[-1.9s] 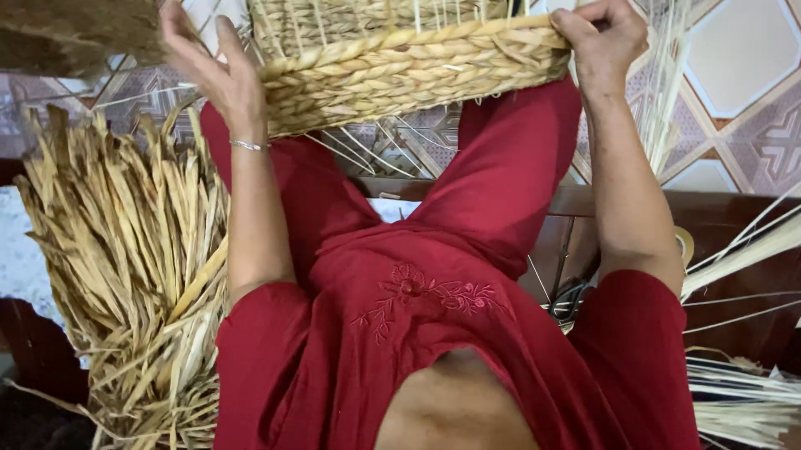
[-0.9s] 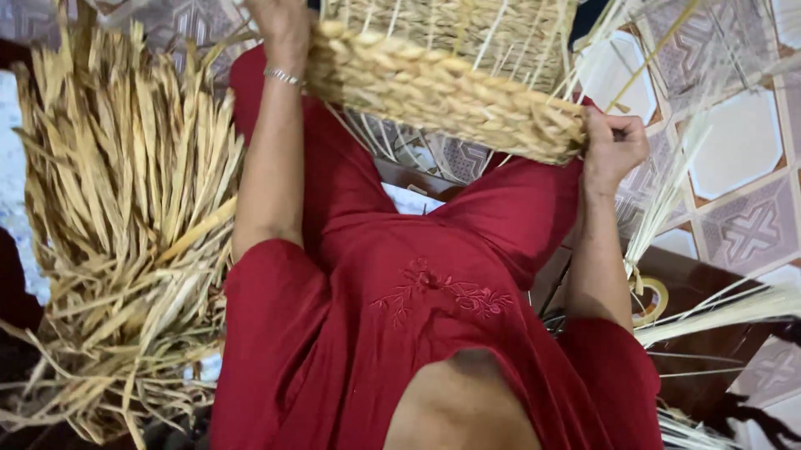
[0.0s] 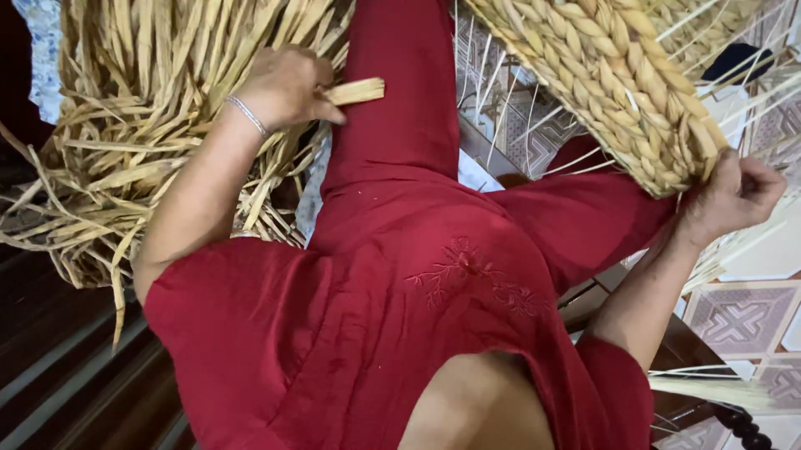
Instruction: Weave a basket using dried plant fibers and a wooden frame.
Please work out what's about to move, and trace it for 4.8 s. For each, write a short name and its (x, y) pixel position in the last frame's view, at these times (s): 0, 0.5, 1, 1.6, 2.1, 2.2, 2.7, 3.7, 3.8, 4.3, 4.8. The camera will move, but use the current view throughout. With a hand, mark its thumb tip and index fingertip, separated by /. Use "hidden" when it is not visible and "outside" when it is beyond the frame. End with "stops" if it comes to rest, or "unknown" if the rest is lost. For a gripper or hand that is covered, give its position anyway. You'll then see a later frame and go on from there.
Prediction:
partly woven rectangular basket on frame: (619, 56) (612, 28) outside (705, 25) (695, 38) (693, 40) (700, 42) (729, 61) (757, 70) stops
long flat dried fiber strand: (300, 103) (476, 91) (592, 114) (470, 42) (475, 38) (470, 48) (480, 46) (481, 52) (506, 72) (644, 144) (633, 131)
left hand: (343, 105)/(326, 88) (580, 52)/(583, 48) (717, 79)/(734, 65) outside outside outside outside outside outside (745, 148)/(752, 147) (627, 141)/(631, 129)
right hand: (731, 154)/(742, 169) (777, 142)/(786, 145) outside (773, 147)/(786, 145) (769, 143)/(776, 144) (774, 145)/(778, 148) (768, 151)/(777, 154) (793, 176)/outside outside (752, 190)/(746, 177) (646, 165)/(647, 156)

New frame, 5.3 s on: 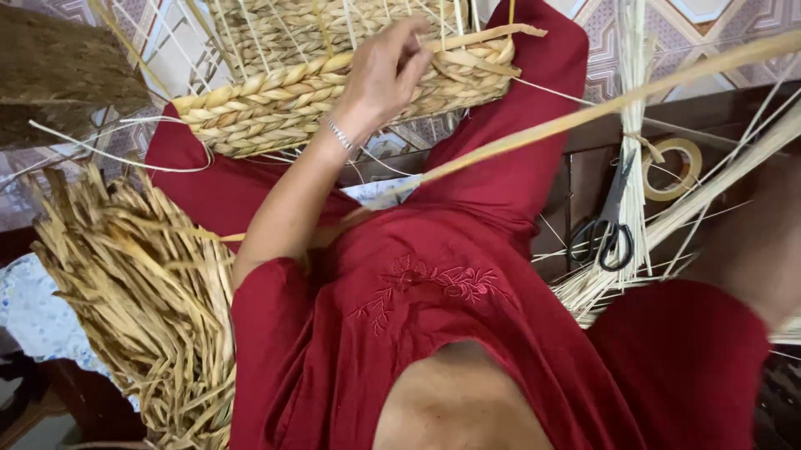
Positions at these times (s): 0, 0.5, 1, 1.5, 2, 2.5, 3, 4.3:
long flat dried fiber strand: (538, 132) (607, 45) (569, 67) (529, 40) (582, 30) (612, 33) (562, 73) (585, 61)
left hand: (427, 53)/(422, 24) (434, 52)/(433, 43) (440, 75)/(419, 80) (432, 24)/(417, 5) (443, 24)/(445, 28) (448, 75)/(462, 25) (459, 44)/(448, 45) (445, 13)/outside
right hand: (639, 54)/(617, 66) (574, 13)/(570, 15) (468, 54)/(487, 50) (503, 50)/(515, 30) (487, 82)/(500, 62) (488, 19)/(502, 4) (508, 31)/(526, 31) unknown

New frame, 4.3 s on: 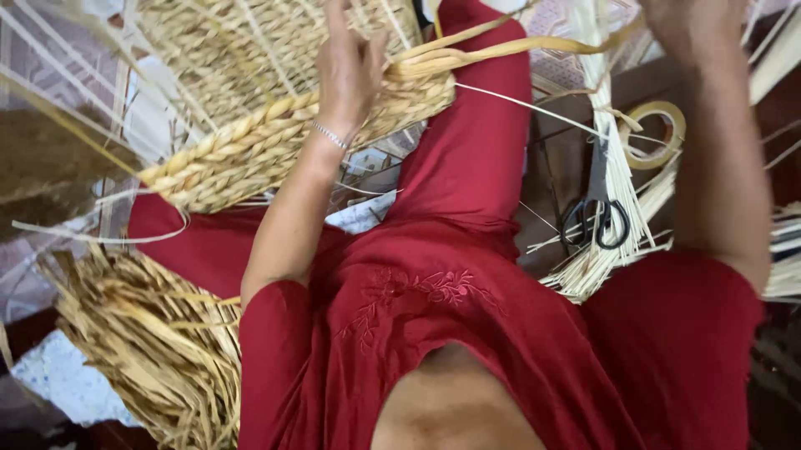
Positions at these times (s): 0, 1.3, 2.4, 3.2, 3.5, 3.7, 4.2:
partly woven rectangular basket on frame: (273, 105) (300, 38) (281, 54) (294, 90) stops
long flat dried fiber strand: (532, 44) (531, 120) (518, 136) (512, 157) (574, 135) (551, 145) (551, 145)
black-handled scissors: (596, 206) (596, 206) (658, 171) (643, 137) (661, 154) (648, 165) (624, 185)
left hand: (384, 28)/outside (514, 40)/(523, 23) (502, 32)/(511, 39) (535, 91)/(542, 60) (581, 219)/(634, 135) (537, 177)/(554, 103) (354, 94)/(349, 85)

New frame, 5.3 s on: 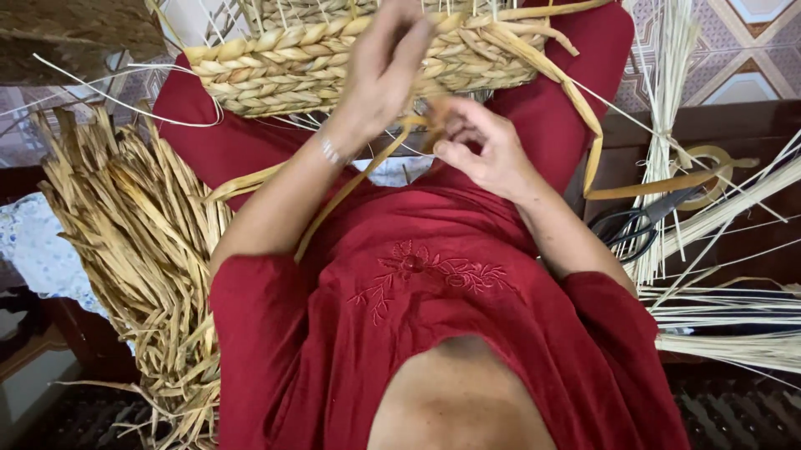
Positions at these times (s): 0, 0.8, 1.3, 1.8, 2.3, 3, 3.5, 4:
partly woven rectangular basket on frame: (357, 40) (357, 40) (357, 40) (357, 40) (357, 40) (349, 28) (342, 26) (333, 25)
narrow dried fiber strand: (363, 172) (372, 102) (377, 87) (520, 116) (625, 57) (665, 51) (651, 35) (660, 25)
left hand: (419, 30)/(421, 32) (323, 134)/(317, 115) (260, 139)/(257, 138) (418, 132)/(439, 107) (481, 70)/(489, 51) (472, 23)/(469, 11) (474, 44)/(460, 44) outside
right hand: (440, 143)/(437, 121) (472, 80)/(454, 90) (515, 86)/(501, 85) (611, 103)/(658, 66) (523, 69)/(530, 38) (568, 0)/(563, 6) (495, 25)/(519, 19) (524, 46)/(546, 17)

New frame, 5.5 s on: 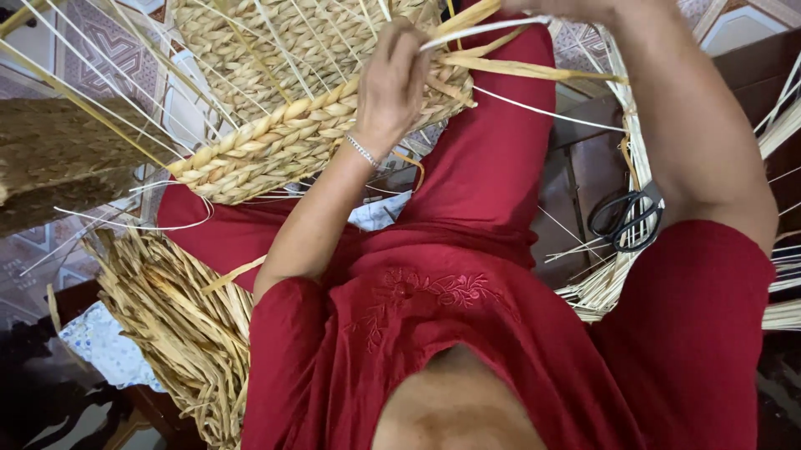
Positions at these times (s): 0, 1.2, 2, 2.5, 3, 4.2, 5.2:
partly woven rectangular basket on frame: (298, 100) (299, 100) (300, 95) (300, 94) (300, 93) (299, 93) (290, 45)
long flat dried fiber strand: (576, 75) (576, 75) (526, 49) (534, 50) stops
narrow dried fiber strand: (482, 13) (545, 22) (489, 39) (510, 11) (446, 3) outside outside
left hand: (426, 49)/(424, 37) (413, 24)/outside (434, 84)/(452, 38) (456, 57)/(446, 43) (448, 32)/outside (450, 37)/(456, 24) (444, 21)/(433, 26)

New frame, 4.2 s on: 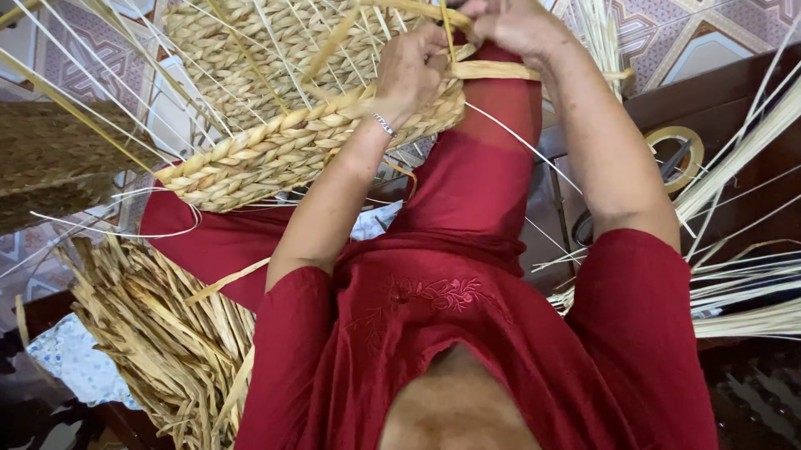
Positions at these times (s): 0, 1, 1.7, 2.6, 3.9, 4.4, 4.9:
partly woven rectangular basket on frame: (294, 108) (294, 61) (289, 69) (292, 63) stops
long flat dried fiber strand: (526, 72) (526, 72) (526, 72) (555, 70) (553, 70) (546, 48) (546, 48)
narrow dried fiber strand: (388, 6) (470, 5) (467, 9) outside stops
left hand: (442, 54)/(448, 41) (437, 39)/(426, 43) (427, 33)/(414, 44) (426, 35)/(410, 22) unknown
right hand: (467, 36)/(454, 19) outside (587, 53)/(605, 44) (655, 54)/(656, 61) (598, 115)/(613, 111) (644, 37)/outside outside

